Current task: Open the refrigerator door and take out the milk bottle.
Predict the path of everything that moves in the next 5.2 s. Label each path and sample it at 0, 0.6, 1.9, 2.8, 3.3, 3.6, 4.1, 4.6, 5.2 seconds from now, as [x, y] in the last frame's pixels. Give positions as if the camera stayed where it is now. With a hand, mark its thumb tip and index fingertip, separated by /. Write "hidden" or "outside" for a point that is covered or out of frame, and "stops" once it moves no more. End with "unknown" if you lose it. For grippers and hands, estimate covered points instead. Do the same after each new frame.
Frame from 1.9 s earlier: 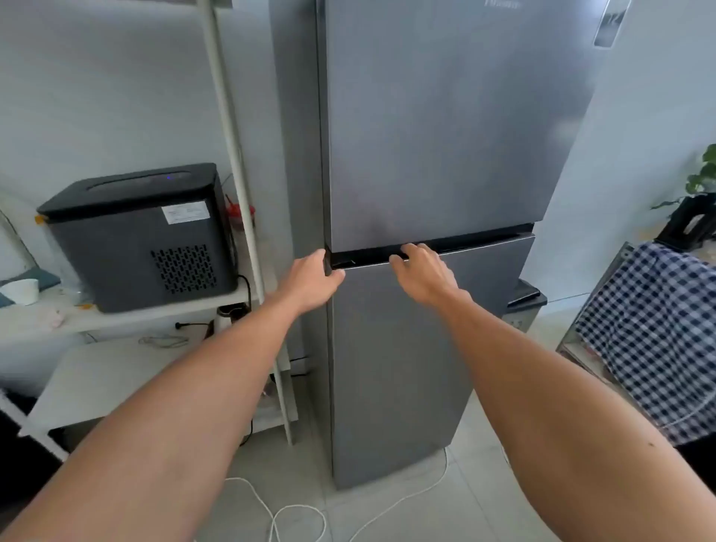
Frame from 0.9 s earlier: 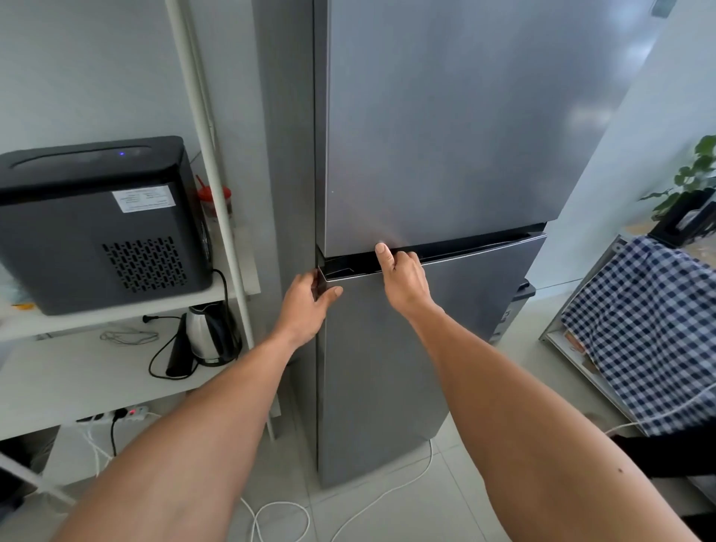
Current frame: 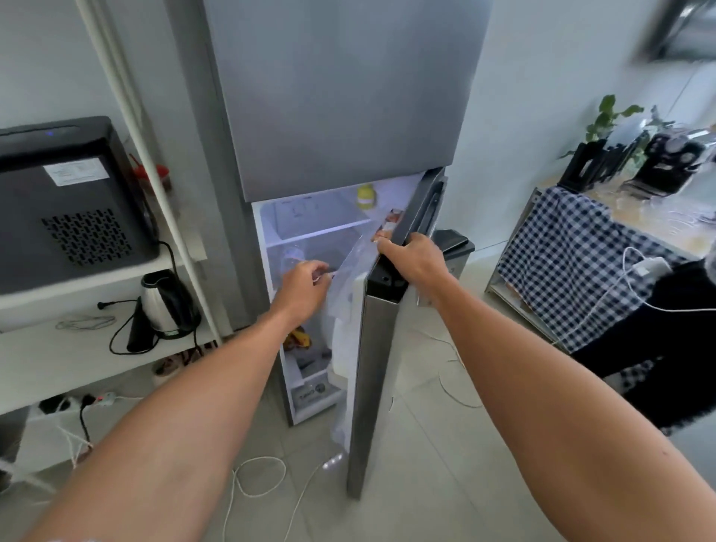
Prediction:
gray lower refrigerator door: [386, 330] [463, 332] [467, 313] [469, 334] [427, 343] [379, 346] [348, 318] [350, 298] [347, 302]
translucent plastic milk bottle: hidden [460, 363] [482, 365] [426, 356] [358, 336] [295, 319] [233, 284] [222, 270] [221, 264]
blue bottle cap: hidden [471, 326] [492, 327] [420, 300] [361, 271] [300, 256] [224, 221] [208, 209] [208, 200]
left hand: [329, 273]/[329, 268] [464, 307]/[460, 296] [479, 342]/[495, 359] [402, 309]/[415, 330] [342, 281]/[351, 298] [281, 263]/[290, 286] [210, 233]/[217, 262] [194, 226]/[196, 250] [195, 216]/[193, 243]
right hand: [379, 241]/[395, 256] [550, 267]/[553, 283] [576, 265]/[591, 282] [569, 276]/[571, 288] [487, 297]/[484, 303] [386, 269]/[397, 286] [303, 254]/[305, 257] [292, 247]/[277, 213] [282, 251]/[281, 250]

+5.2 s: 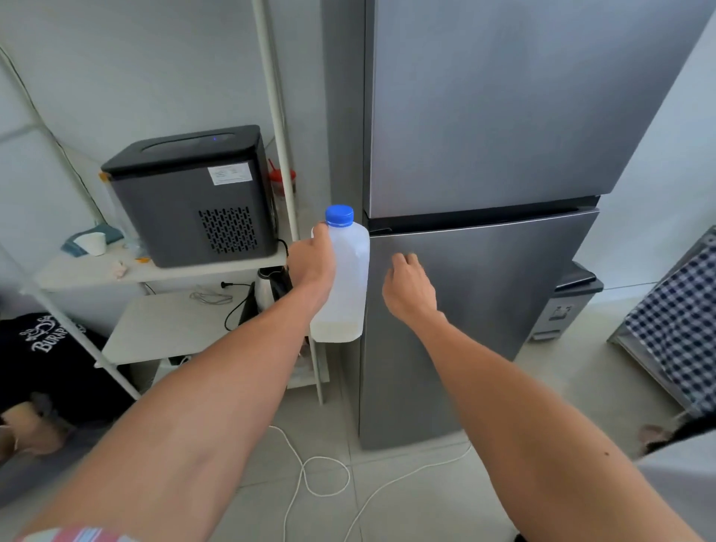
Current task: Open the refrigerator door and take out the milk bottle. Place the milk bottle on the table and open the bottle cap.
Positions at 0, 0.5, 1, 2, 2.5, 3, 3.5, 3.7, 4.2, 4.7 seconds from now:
translucent plastic milk bottle: [340, 279] [374, 284] [523, 366] hidden hidden hidden hidden hidden hidden hidden
blue bottle cap: [339, 215] [379, 210] [560, 284] hidden hidden hidden hidden hidden hidden hidden
left hand: [323, 228]/[317, 255] [361, 220]/[354, 249] [533, 289]/[511, 322] unknown
right hand: [396, 272]/[394, 270] [401, 297]/[380, 305] [554, 392]/[525, 394] unknown

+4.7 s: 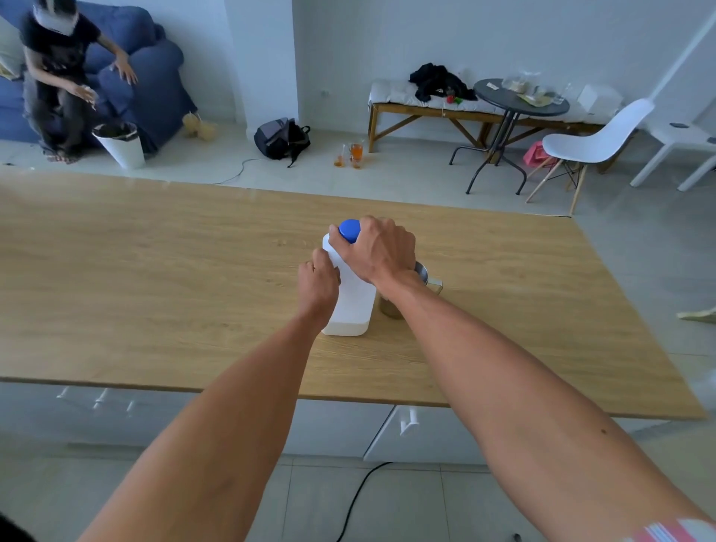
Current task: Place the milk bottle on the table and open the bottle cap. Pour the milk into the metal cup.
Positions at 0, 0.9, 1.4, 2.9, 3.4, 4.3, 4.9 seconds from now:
translucent plastic milk bottle: [350, 284] [352, 282] [353, 284] [353, 280] [354, 282] [351, 282] [339, 299]
blue bottle cap: [351, 230] [353, 230] [353, 227] [391, 337] stops
left hand: [323, 259]/[322, 274] [322, 262]/[324, 273] [322, 258]/[328, 274] [323, 259]/[324, 273] [324, 259]/[325, 273] [331, 241]/[328, 266] [363, 239]/[349, 258]
right hand: [333, 225]/[365, 240] [344, 234]/[364, 232] [330, 230]/[367, 222] [382, 338]/[393, 330] [440, 275]/[427, 277] [414, 304]/[405, 306] [415, 305]/[406, 304]

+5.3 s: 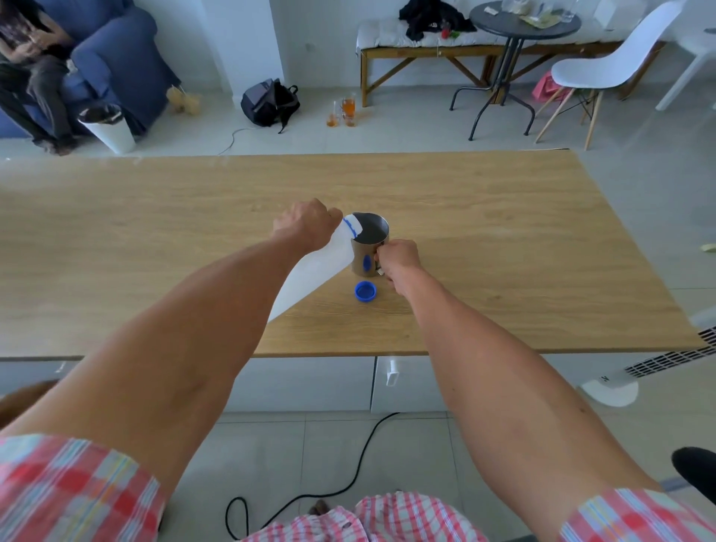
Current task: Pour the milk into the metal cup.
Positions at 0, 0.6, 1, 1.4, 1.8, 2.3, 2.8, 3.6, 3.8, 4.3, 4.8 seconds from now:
left hand: [327, 209]/[316, 231] [332, 210]/[324, 227] [334, 208]/[324, 223] [337, 206]/[327, 219] [340, 208]/[326, 220] stops

